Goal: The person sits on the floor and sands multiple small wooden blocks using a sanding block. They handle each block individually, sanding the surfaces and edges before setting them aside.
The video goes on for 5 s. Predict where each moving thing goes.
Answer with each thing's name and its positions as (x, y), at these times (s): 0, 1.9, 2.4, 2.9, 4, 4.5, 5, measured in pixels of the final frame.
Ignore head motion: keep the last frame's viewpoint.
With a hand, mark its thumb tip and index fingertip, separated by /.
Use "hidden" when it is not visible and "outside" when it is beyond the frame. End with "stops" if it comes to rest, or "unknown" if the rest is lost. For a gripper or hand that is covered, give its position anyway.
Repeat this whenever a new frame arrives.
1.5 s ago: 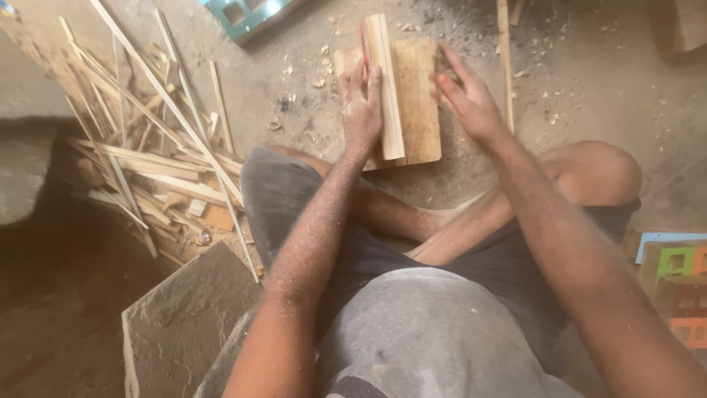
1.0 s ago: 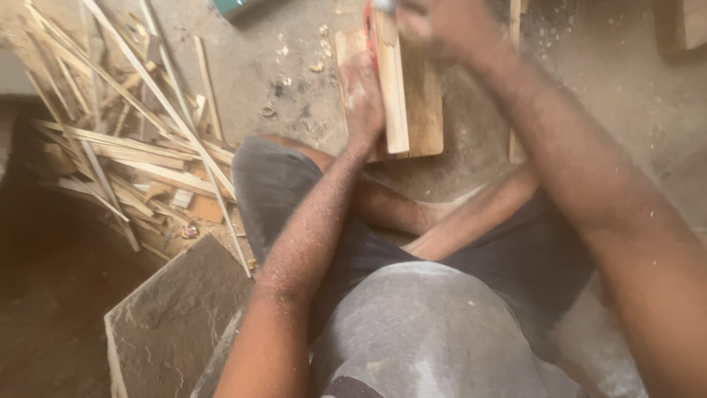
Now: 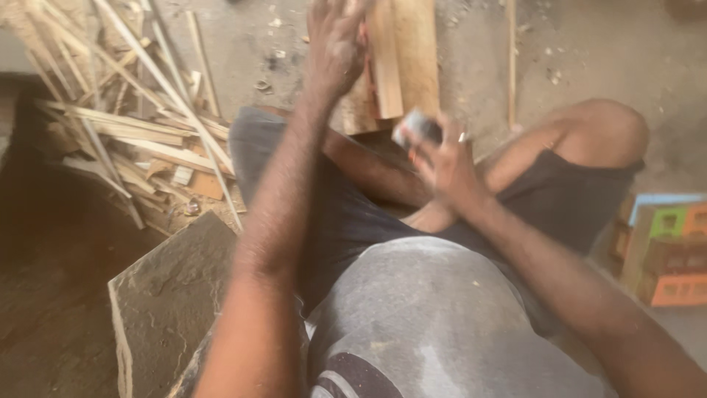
red-faced wooden box with cutouts: (383, 57) outside (426, 37) (435, 53) (449, 83) (436, 69) (414, 67)
dark-handled metal scraper: (418, 129) hidden outside (490, 6) (494, 52) hidden hidden
left hand: (370, 30)/(378, 2) (395, 62)/outside (407, 94)/(405, 3) (425, 106)/(424, 6) (420, 122)/(429, 41) (415, 109)/(410, 32) (394, 109)/(385, 37)
right hand: (414, 148)/(405, 119) outside outside (466, 51)/(461, 11) (482, 88)/(476, 49) (502, 137)/(485, 111) unknown

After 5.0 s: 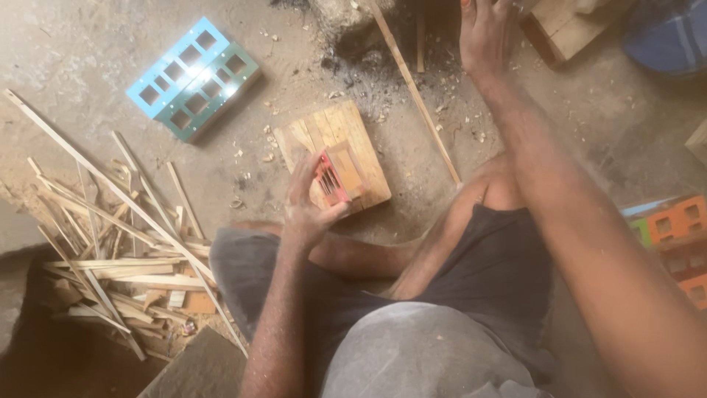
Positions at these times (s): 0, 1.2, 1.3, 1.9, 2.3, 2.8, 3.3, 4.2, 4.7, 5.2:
red-faced wooden box with cutouts: (338, 177) (367, 211) (379, 211) (675, 211) outside (671, 228) stops
green-faced wooden box with cutouts: (210, 94) (210, 94) (210, 94) (210, 94) (210, 94) (210, 94) (207, 85) (322, 157) (323, 152) (324, 148)
dark-handled metal scraper: hidden (423, 198) (434, 197) (691, 204) (579, 174) (434, 135) (394, 157) (530, 18) (453, 48) (387, 74)
left hand: (343, 202)/(319, 153) (309, 178)/(360, 160) (316, 178)/(367, 160) (418, 200)/(412, 198) (350, 221)/(346, 208) (313, 197)/(312, 192) (224, 119)/(196, 92) (320, 169)/(316, 162) (319, 167)/(323, 159) (313, 159)/(326, 152)

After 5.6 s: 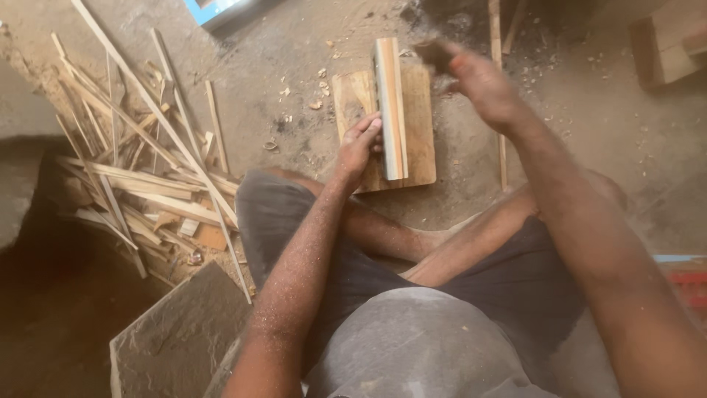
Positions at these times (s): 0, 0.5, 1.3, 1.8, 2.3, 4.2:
green-faced wooden box with cutouts: (390, 108) (394, 110) (399, 118) (400, 119) (397, 131) (393, 99)
dark-handled metal scraper: (434, 54) (398, 46) (418, 158) (435, 163) (469, 98) hidden
left hand: (379, 118)/(390, 108) (384, 116)/(391, 105) (387, 114)/(395, 97) (387, 114)/(391, 97) (387, 116)/(406, 104) (401, 64)/(393, 39)
right hand: (452, 58)/(434, 41) (385, 65)/(383, 42) (406, 178)/(395, 155) (444, 179)/(416, 171) (452, 106)/(456, 85) unknown

